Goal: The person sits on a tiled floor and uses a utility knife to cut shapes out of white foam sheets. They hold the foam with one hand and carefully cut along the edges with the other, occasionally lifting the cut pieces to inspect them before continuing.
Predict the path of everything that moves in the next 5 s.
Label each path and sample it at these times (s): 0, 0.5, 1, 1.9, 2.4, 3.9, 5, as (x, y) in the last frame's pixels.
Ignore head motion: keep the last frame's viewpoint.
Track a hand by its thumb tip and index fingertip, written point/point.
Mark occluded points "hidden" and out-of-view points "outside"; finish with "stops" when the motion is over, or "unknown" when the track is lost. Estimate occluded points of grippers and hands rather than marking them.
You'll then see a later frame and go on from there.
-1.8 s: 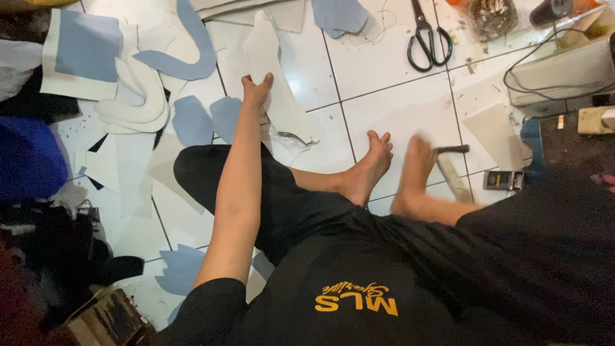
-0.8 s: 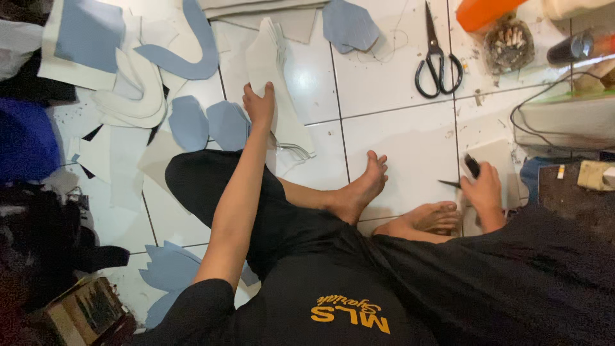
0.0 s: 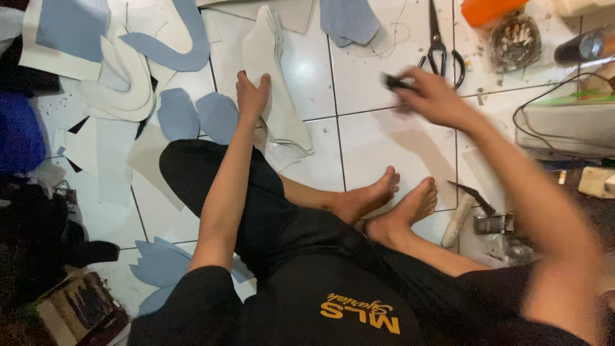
black utility knife handle: (399, 84) (348, 77) (344, 76) (338, 110) (338, 100) (315, 97) (318, 134)
steel cutter blade: hidden (344, 54) (340, 52) (267, 64) (314, 60) (374, 90) (350, 111)
left hand: (265, 74)/(246, 72) (286, 78)/(239, 51) (282, 61)/(231, 47) (240, 49)/(250, 55) (296, 79)/(298, 79) (328, 104)/(325, 83) (320, 126)/(335, 134)
right hand: (397, 93)/(399, 87) (343, 67)/(344, 65) (342, 67)/(340, 60) (336, 112)/(333, 112) (333, 96)/(331, 87) (366, 92)/(372, 84) (346, 113)/(352, 106)

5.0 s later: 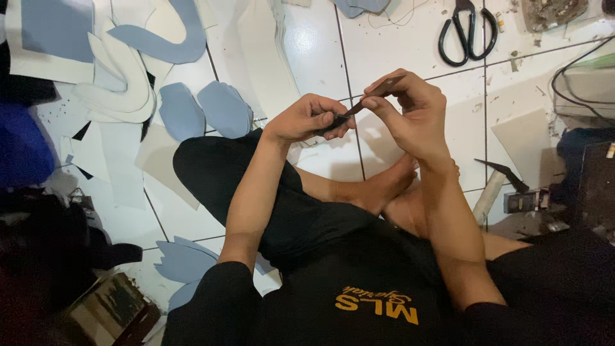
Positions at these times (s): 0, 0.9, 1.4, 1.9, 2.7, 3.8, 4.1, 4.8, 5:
black utility knife handle: (332, 124) (345, 112) (349, 109) (349, 97) (349, 101) (279, 67) (277, 70) (379, 83) (384, 80)
steel cutter blade: (370, 97) (370, 70) (372, 61) (370, 59) (363, 70) (259, 30) (259, 36) (381, 51) (386, 50)
stack of long white foam pieces: (266, 60) (266, 60) (266, 60) (266, 60) (266, 60) (266, 60) (266, 60) (275, 64) (279, 63)
fanned stack of blue cutouts: (361, 6) (361, 6) (361, 6) (361, 6) (361, 6) outside outside outside outside
left hand: (334, 116)/(351, 122) (340, 102)/(366, 113) (345, 96)/(371, 105) (350, 89)/(362, 100) (353, 90)/(362, 98) (267, 46)/(281, 45) (267, 52)/(280, 49) (268, 46)/(235, 41) (273, 51)/(248, 43)
right hand: (365, 100)/(372, 91) (361, 77)/(377, 70) (363, 75)/(375, 77) (368, 65)/(378, 71) (363, 67)/(370, 74) (334, 22)/outside outside (380, 71)/(376, 70) (385, 70)/(381, 71)

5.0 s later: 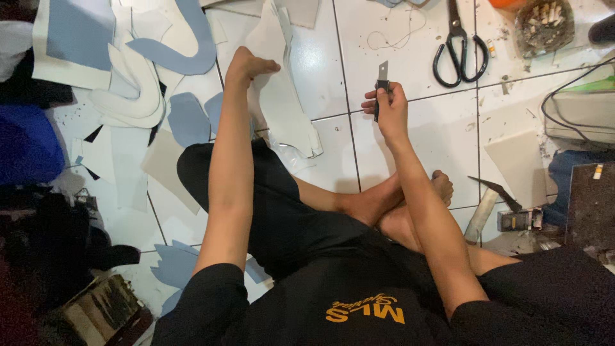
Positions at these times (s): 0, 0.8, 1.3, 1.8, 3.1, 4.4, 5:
black utility knife handle: (381, 99) (417, 91) (440, 26) outside (425, 42) (384, 4) (369, 4)
steel cutter blade: (383, 71) (434, 59) outside hidden (433, 7) outside outside
stack of long white foam pieces: (282, 79) (276, 43) (281, 39) (283, 39) (296, 34) (280, 42) (280, 42)
single long white foam piece: hidden hidden hidden hidden (319, 50) (385, 57) (374, 57)
stack of blue oval cutouts: (217, 114) (217, 114) (232, 118) (220, 119) stops
left hand: (278, 68)/(255, 60) (244, 64)/(267, 69) (255, 70)/(272, 63) (258, 82)/(279, 80) (309, 27)/(294, 29) (362, 11)/outside (356, 8)/outside
right hand: (382, 90)/(379, 90) (423, 75)/(423, 73) (436, 19)/(436, 14) outside (417, 25)/(422, 32) outside outside/(369, 7)

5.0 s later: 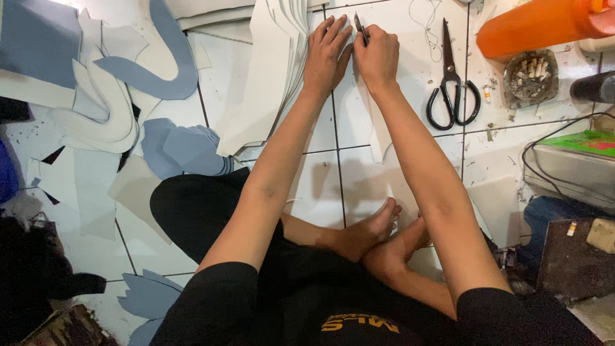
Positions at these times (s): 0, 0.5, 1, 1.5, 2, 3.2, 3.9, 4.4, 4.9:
black utility knife handle: (364, 40) (366, 41) (369, 43) (369, 40) (367, 37) (375, 45) (375, 90) (370, 84) (370, 83)
steel cutter blade: (358, 23) (359, 27) (361, 23) (362, 19) (361, 20) (368, 25) (369, 73) (364, 69) (364, 68)
single long white foam piece: (367, 94) (369, 99) (373, 100) (374, 95) (372, 94) (374, 94) (374, 131) stops
left hand: (351, 44)/(351, 29) (349, 45)/(351, 34) (352, 42)/(354, 30) (352, 42)/(353, 24) (355, 44)/(355, 20) (354, 49)/(360, 22) (357, 95)/(356, 78) stops
right hand: (362, 33)/(364, 43) (362, 33)/(367, 43) (365, 33)/(366, 40) (363, 36)/(367, 38) (363, 33)/(367, 42) (371, 38)/(372, 52) (371, 84)/(372, 91) (365, 81)/(368, 85) (365, 80)/(368, 84)

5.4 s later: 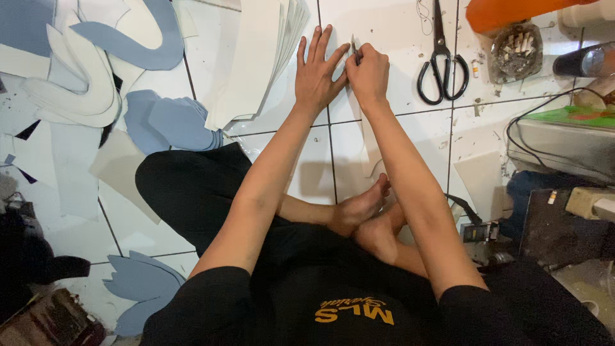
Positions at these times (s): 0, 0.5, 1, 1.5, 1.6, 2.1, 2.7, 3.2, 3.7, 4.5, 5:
black utility knife handle: (357, 58) (358, 61) (358, 66) (359, 75) (358, 77) (360, 84) (377, 93) (382, 37) (370, 33) stops
steel cutter blade: (353, 43) (354, 47) (354, 52) (355, 60) (354, 63) (356, 69) (375, 63) (376, 18) (358, 18) stops
single long white foam piece: (359, 104) (360, 105) (360, 107) (361, 108) (360, 109) (359, 110) (370, 93) (370, 68) stops
left hand: (351, 65)/(347, 46) (350, 64)/(348, 46) (351, 65)/(349, 46) (339, 61)/(348, 46) (340, 60)/(348, 47) (341, 60)/(348, 47) (354, 73)/(352, 50) (358, 78)/(356, 45) (357, 72)/(357, 42) stops
right hand: (355, 56)/(359, 62) (356, 61)/(360, 68) (357, 66)/(360, 74) (358, 73)/(362, 81) (358, 76)/(362, 83) (359, 84)/(363, 90) (374, 75)/(377, 78) (380, 32)/(385, 31) (363, 29)/(368, 35) stops

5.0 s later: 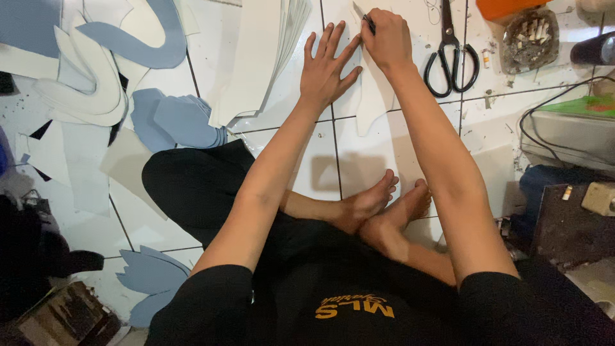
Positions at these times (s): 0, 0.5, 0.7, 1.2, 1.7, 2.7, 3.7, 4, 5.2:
black utility knife handle: (370, 25) (369, 24) (367, 23) (367, 27) (369, 24) (370, 39) (371, 57) (372, 65) (376, 66)
steel cutter blade: (358, 11) (359, 10) (358, 11) (361, 15) (362, 11) (367, 24) (368, 43) (369, 52) (371, 51)
single long white foam piece: (372, 63) (371, 63) (372, 64) (372, 64) (373, 62) (378, 52) (382, 44) stops
left hand: (360, 66)/(359, 34) (360, 65)/(360, 36) (360, 66)/(359, 36) (361, 65)/(358, 35) (359, 66)/(361, 36) (360, 60)/(362, 32) (365, 58)/(361, 33) (364, 60)/(360, 33) (349, 57)/(365, 45)
right hand: (365, 21)/(373, 27) (365, 21)/(373, 29) (366, 20)/(373, 30) (369, 27)/(376, 33) (369, 21)/(373, 27) (368, 38)/(373, 49) (371, 58)/(374, 66) (369, 64)/(376, 74) (375, 66)/(378, 73)

